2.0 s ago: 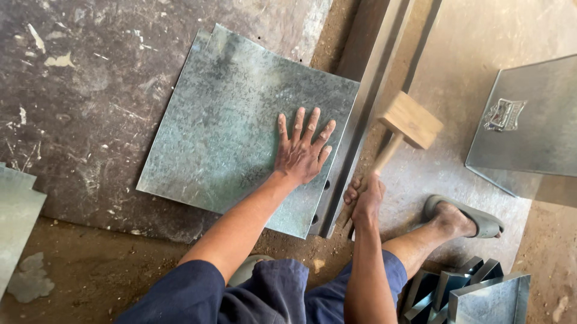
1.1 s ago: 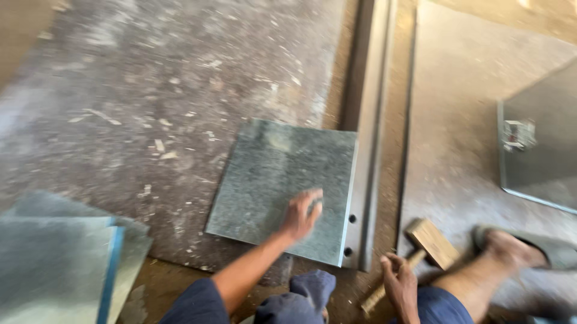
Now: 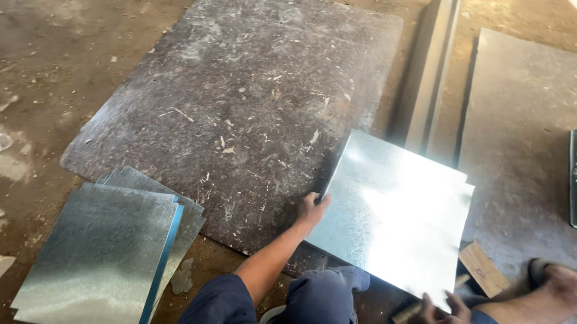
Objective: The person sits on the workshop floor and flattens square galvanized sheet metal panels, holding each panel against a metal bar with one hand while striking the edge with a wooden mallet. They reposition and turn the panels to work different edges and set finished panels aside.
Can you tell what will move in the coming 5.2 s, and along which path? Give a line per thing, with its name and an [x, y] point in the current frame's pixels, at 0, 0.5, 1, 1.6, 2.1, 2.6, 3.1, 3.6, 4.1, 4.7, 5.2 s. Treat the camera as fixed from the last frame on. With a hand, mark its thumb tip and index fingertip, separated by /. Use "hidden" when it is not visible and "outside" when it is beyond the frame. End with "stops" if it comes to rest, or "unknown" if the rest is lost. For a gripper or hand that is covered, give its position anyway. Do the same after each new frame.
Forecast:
square galvanized metal panel: [393, 214] [359, 216] [341, 198] [338, 192] [337, 191] [345, 193] [347, 188] stops
wooden mallet: [475, 274] [475, 274] [475, 274] [475, 274] [475, 274] [475, 274] [478, 281] [471, 289] [422, 303] [428, 295] outside
left hand: [332, 195]/[325, 196] [295, 194]/[289, 202] [290, 192]/[281, 192] [292, 188]/[282, 184] [286, 190]/[277, 190] [359, 281]/[376, 238] [359, 282]/[371, 234] [359, 282]/[370, 234] stops
right hand: [420, 281]/[434, 276] [391, 284]/[402, 281] [383, 269]/[386, 276] [379, 270]/[381, 277] [373, 274]/[376, 280] [377, 271]/[379, 277] [422, 293]/[436, 303] outside outside outside outside

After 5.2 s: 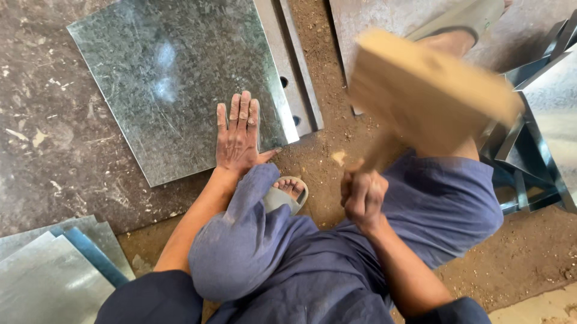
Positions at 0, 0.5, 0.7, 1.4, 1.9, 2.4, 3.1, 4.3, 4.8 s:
wooden mallet: [419, 106] [320, 137] [312, 145] [323, 109] outside outside [349, 29] outside [344, 27]
left hand: [280, 152]/[251, 99] [278, 155]/[251, 101] [281, 151]/[251, 98] [284, 94]/[238, 44] [286, 90]/[233, 30] [284, 84]/[226, 24] [285, 89]/[229, 31] [285, 88]/[232, 29] [243, 49]/[232, 28]
right hand: [360, 177]/[348, 188] [343, 189]/[343, 195] [340, 190]/[344, 197] [336, 162]/[340, 181] [318, 66]/[321, 96] [296, 58]/[301, 82] [326, 112]/[324, 130] [304, 49]/[307, 76] [322, 116]/[326, 132]

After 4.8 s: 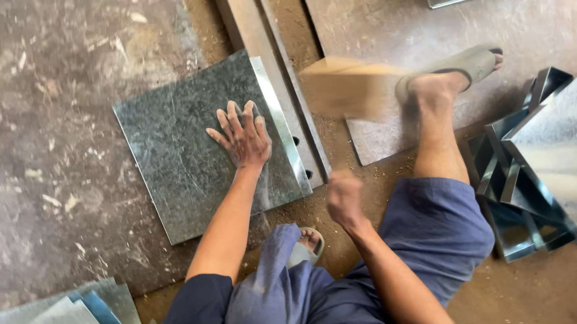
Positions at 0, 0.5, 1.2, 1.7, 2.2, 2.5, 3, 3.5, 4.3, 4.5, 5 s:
wooden mallet: [348, 101] [389, 136] [358, 184] [458, 163] [326, 120] [301, 105] [377, 53] [294, 64] [353, 118] [434, 124] [344, 176]
right hand: [333, 172]/[338, 185] [360, 212]/[351, 225] [348, 245]/[347, 261] [376, 214]/[361, 224] [333, 181]/[329, 191] [320, 160]/[320, 174] [343, 123]/[328, 141] [307, 124]/[306, 140] [344, 175]/[341, 189] [392, 187]/[375, 196] [353, 227]/[354, 247]

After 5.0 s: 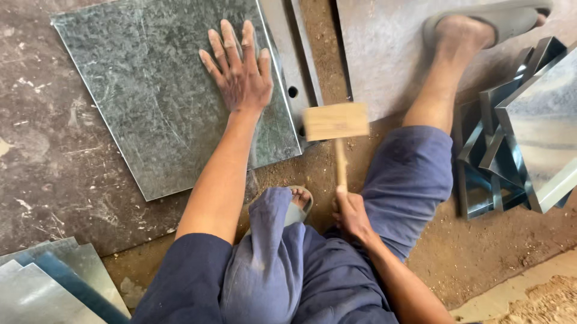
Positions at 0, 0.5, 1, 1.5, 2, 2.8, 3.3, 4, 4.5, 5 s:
wooden mallet: [337, 133] [355, 137] [392, 85] [362, 56] [400, 20] outside outside outside outside outside
left hand: [263, 56]/[246, 26] [266, 46]/[246, 17] [260, 40]/[240, 7] [256, 33]/outside [255, 35]/[236, 2] [252, 34]/[232, 0] [283, 65]/[233, 13] stops
right hand: [342, 186]/[341, 205] [352, 195]/[348, 214] [371, 148]/[361, 158] [354, 111]/[348, 134] [366, 85]/[353, 103] [321, 60]/[323, 73] [330, 93]/[325, 118] [311, 80]/[316, 106] [317, 65]/[316, 91] [301, 58]/[308, 80]

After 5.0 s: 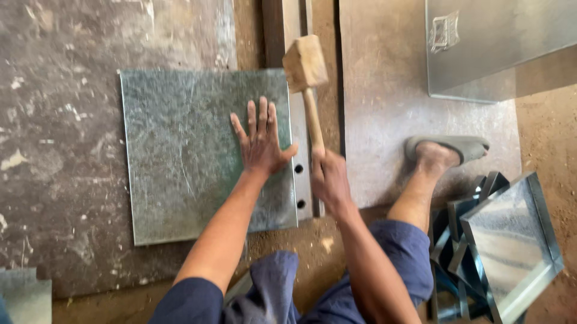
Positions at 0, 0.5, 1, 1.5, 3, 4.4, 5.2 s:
wooden mallet: [307, 77] [310, 126] [349, 157] [312, 166] [303, 229] [372, 204] [339, 139]
left hand: [295, 147]/[268, 104] [275, 127]/[269, 105] [275, 126]/[270, 104] [272, 128]/[269, 106] [293, 150]/[292, 145] [291, 134]/[285, 105] [289, 135]/[284, 106]
right hand: [316, 152]/[316, 168] [315, 191]/[318, 208] [332, 216]/[325, 229] [320, 234]/[320, 247] [318, 288]/[322, 296] [361, 244]/[344, 255] [338, 183]/[329, 196]

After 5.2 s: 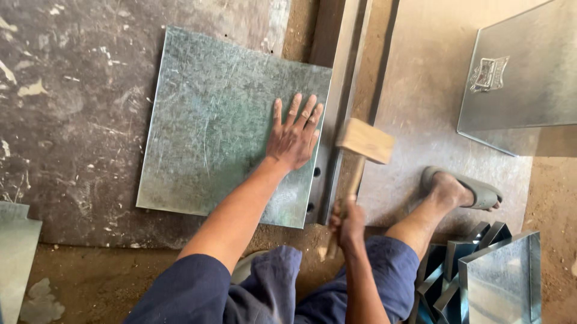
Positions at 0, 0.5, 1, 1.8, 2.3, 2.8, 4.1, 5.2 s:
square galvanized metal panel: [234, 131] [234, 131] [234, 131] [234, 131] [247, 138] [106, 0] [203, 85] [196, 94]
wooden mallet: [362, 152] [402, 133] [394, 118] [365, 208] [367, 205] [368, 201] [367, 205] [356, 199]
left hand: [316, 136]/[319, 106] [317, 132]/[320, 104] [316, 135]/[318, 105] [305, 185]/[317, 145] [262, 195]/[278, 182] [143, 116]/[105, 90] [148, 124]/[90, 113] [144, 116]/[122, 110]
right hand: [349, 195]/[338, 206] [363, 171]/[356, 179] [360, 159]/[354, 166] [345, 238]/[339, 246] unknown

